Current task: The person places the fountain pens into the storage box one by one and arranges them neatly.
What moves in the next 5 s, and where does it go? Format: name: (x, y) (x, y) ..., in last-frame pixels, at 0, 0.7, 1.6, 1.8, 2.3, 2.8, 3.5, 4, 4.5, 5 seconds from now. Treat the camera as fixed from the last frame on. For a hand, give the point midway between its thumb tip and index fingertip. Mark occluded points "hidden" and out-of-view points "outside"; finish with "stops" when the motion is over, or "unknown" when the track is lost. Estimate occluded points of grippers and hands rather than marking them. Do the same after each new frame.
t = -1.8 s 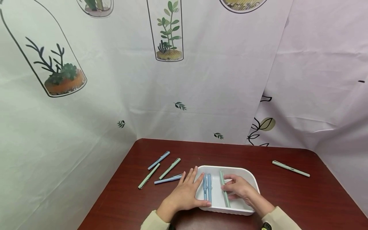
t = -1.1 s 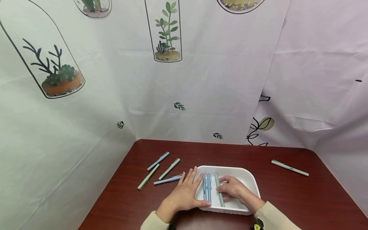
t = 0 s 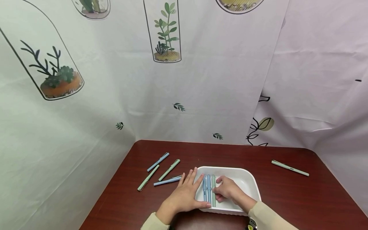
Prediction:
right hand: (213, 191) (220, 183) (249, 171) (253, 170) (264, 167) (271, 167) (281, 163) (284, 167) (284, 168) (287, 170)

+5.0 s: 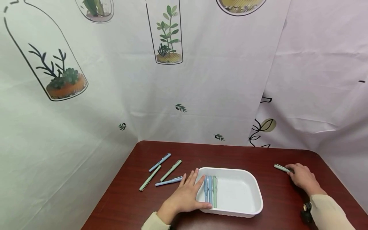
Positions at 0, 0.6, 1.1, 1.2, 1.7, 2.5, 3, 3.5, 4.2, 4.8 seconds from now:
light green fountain pen: (292, 172) (286, 171) (284, 175) (283, 176) (280, 177) (269, 177) (259, 180) (249, 181) (240, 184) (233, 187)
right hand: (289, 171) (284, 171) (279, 172) (278, 172) (274, 172) (265, 172) (256, 175) (247, 178) (238, 181) (230, 185)

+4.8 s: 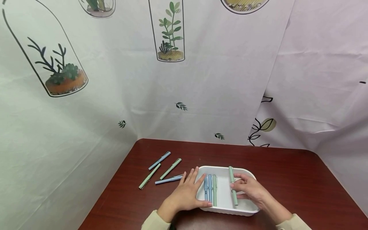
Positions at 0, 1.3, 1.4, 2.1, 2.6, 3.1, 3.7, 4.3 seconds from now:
light green fountain pen: (233, 186) (224, 189) (223, 190) (220, 191) stops
right hand: (230, 183) (221, 190) (221, 190) (217, 192) (218, 193) (220, 193) (235, 181) (244, 186)

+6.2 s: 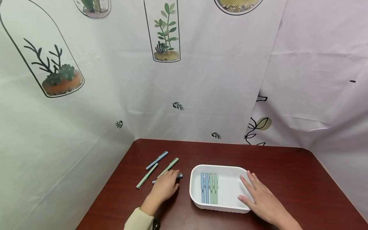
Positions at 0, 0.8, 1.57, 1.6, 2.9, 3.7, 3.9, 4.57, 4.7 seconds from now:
light blue fountain pen: (167, 179) (167, 178) (169, 180) (169, 180) (190, 177) (210, 180) (213, 180) (223, 185) (226, 185)
left hand: (176, 180) (173, 178) (167, 182) (167, 183) (190, 173) (208, 174) (212, 175) (223, 181) (225, 182)

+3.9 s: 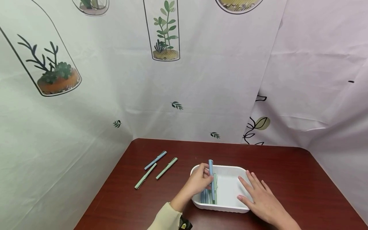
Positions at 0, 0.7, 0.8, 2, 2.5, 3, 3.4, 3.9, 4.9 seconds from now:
light blue fountain pen: (212, 180) (223, 185) (225, 185) (236, 190) stops
left hand: (211, 175) (222, 181) (225, 182) (236, 191) (237, 190) (235, 189) (231, 184) (208, 171) (174, 168)

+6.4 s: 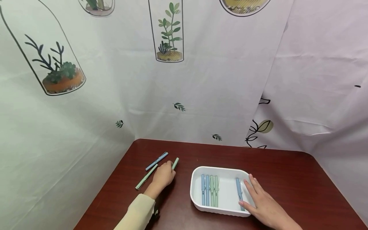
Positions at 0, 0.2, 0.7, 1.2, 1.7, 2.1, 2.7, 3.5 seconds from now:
light green fountain pen: (171, 171) (172, 171) (177, 172) (183, 171) (189, 173) (195, 176) (205, 178) (218, 186)
left hand: (169, 170) (170, 169) (175, 169) (181, 169) (187, 170) (193, 174) (204, 175) (217, 183)

